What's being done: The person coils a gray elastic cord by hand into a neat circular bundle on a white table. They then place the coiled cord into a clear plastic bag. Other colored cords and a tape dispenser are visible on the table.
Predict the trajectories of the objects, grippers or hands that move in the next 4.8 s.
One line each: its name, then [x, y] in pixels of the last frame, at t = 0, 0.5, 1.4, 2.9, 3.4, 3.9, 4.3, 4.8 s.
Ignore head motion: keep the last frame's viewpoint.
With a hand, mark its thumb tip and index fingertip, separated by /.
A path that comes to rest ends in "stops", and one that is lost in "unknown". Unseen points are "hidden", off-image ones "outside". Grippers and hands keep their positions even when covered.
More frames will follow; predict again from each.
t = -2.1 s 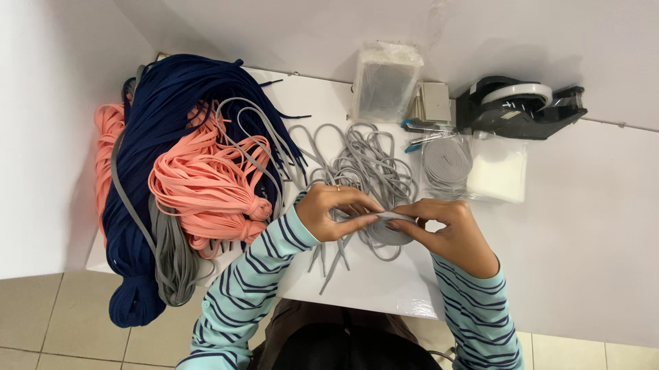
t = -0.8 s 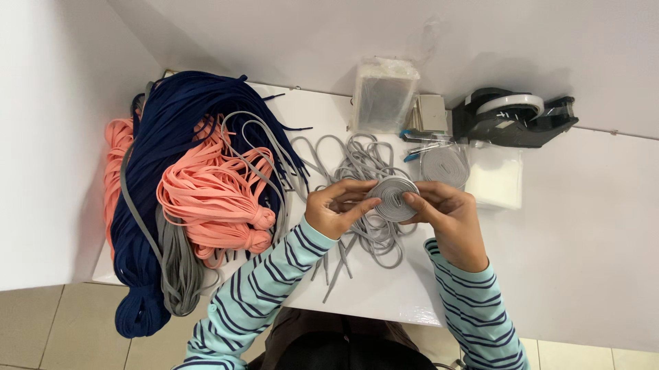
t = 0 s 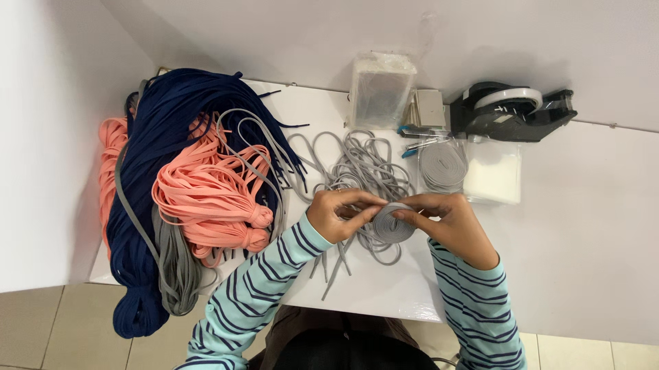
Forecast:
gray coiled cord: [394, 222] [389, 196] [397, 217] [398, 211] [392, 211] [403, 218] [445, 185] [381, 220]
left hand: [377, 209]/[383, 201] [376, 196]/[374, 180] [378, 209]/[383, 197] [371, 208]/[379, 194] [376, 204]/[373, 197] [378, 204]/[382, 196] [345, 235]/[352, 210] [378, 212]/[383, 203]
right hand: [397, 214]/[392, 202] [397, 187]/[398, 178] [403, 205]/[401, 192] [402, 209]/[405, 195] [397, 209]/[400, 195] [403, 210]/[401, 199] [454, 178]/[457, 167] [384, 212]/[387, 197]

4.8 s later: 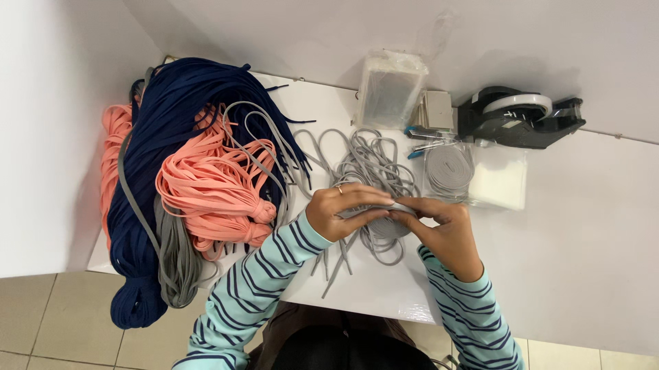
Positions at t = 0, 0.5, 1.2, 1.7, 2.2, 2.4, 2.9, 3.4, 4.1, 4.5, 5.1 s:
gray coiled cord: [389, 221] [398, 215] [393, 230] [401, 204] [390, 203] [386, 211] [393, 212] [407, 206] [400, 219] [402, 197] [397, 202]
left hand: [387, 213]/[392, 204] [387, 204]/[386, 194] [387, 213]/[392, 202] [378, 189]/[383, 180] [386, 193]/[378, 184] [377, 188]/[368, 182] [386, 202]/[388, 188] [381, 193]/[387, 184] [388, 210]/[393, 194] [378, 191]/[377, 176] [379, 186]/[383, 177]
right hand: [392, 212]/[395, 197] [398, 210]/[402, 196] [404, 220]/[396, 206] [409, 195]/[410, 184] [399, 193]/[403, 184] [396, 202]/[399, 190] [402, 207]/[402, 192] [413, 197]/[414, 188] [403, 215]/[400, 200] [403, 191]/[405, 181] [401, 192]/[401, 184]

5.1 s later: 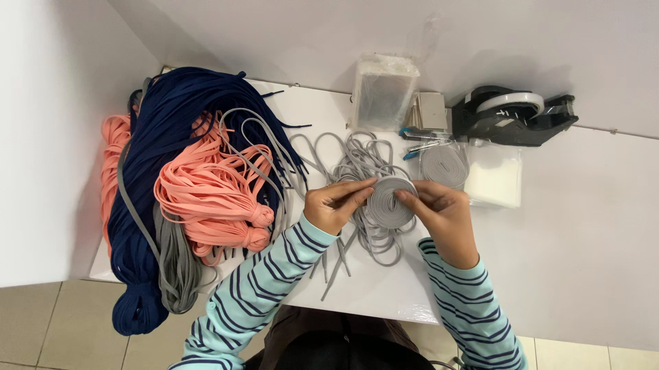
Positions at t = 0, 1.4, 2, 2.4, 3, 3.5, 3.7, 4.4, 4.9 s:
gray coiled cord: [391, 202] [387, 215] [385, 219] [386, 201] [391, 200] [395, 190] stops
left hand: [373, 187]/[376, 178] [378, 196]/[375, 191] [381, 206]/[381, 191] [376, 196]/[375, 175] [366, 184]/[371, 172] [363, 182]/[363, 174] [365, 184]/[366, 174] [369, 193]/[367, 183] [371, 195]/[368, 182]
right hand: [395, 192]/[395, 185] [389, 202]/[387, 193] [388, 210]/[384, 194] [392, 193]/[394, 169] [395, 193]/[397, 172] [402, 183]/[408, 162] [403, 183]/[409, 161] [368, 216]/[398, 161] [369, 214]/[396, 164]

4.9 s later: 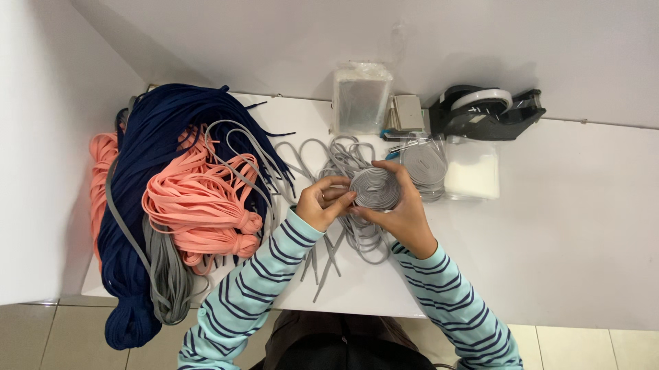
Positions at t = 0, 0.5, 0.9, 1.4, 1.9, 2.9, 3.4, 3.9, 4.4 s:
gray coiled cord: [375, 189] [379, 186] [378, 185] [487, 164] [531, 156] [511, 154] [398, 191] [383, 205] [373, 201]
clear plastic bag: hidden hidden hidden hidden [476, 172] [438, 117] [361, 163] [338, 172] [329, 176]
left hand: [355, 194]/[353, 182] [357, 188]/[351, 180] [359, 189]/[351, 181] [411, 195]/[411, 185] [477, 150]/[449, 141] [408, 90]/[414, 107] [369, 167]/[368, 150] [343, 168]/[329, 151] [334, 166]/[326, 160]
right hand: [353, 211]/[375, 162] [361, 202]/[384, 161] [358, 204]/[383, 159] [455, 174]/[504, 138] [501, 158]/[551, 139] [480, 163]/[523, 131] [377, 213]/[398, 163] [370, 225]/[383, 176] [357, 218]/[379, 172]

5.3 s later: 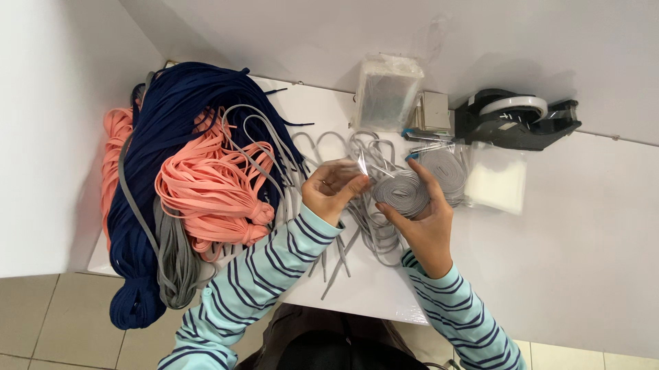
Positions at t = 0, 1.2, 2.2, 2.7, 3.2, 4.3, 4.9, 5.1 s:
gray coiled cord: [401, 193] [390, 201] [388, 187] [389, 187] [382, 187] [386, 196] stops
clear plastic bag: [352, 175] [353, 186] [363, 176] [365, 180] [363, 180] [368, 188] stops
left hand: [365, 175]/[352, 164] [366, 180]/[356, 176] [369, 181]/[361, 172] [370, 181]/[362, 171] [371, 184]/[361, 173] [385, 190]/[375, 175] [378, 184]/[368, 170] [382, 190]/[372, 175]
right hand: [378, 204]/[415, 162] [397, 198]/[401, 188] [395, 188]/[403, 167] [406, 186]/[407, 165] [413, 181]/[411, 169] [412, 181]/[417, 165] [408, 187]/[417, 172] [405, 187]/[413, 174]

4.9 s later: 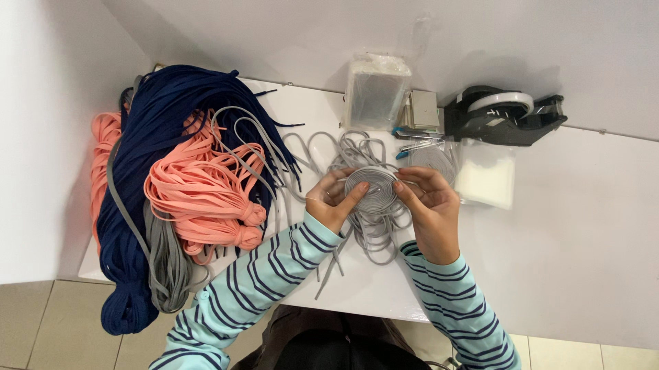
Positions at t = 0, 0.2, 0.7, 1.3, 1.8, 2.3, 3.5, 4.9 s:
right hand: [396, 184]/[405, 169] [393, 184]/[401, 171] [390, 181]/[398, 168] [396, 182]/[405, 169] [399, 183]/[409, 175] [401, 182]/[413, 173] [393, 183]/[416, 165] [388, 187]/[391, 171]

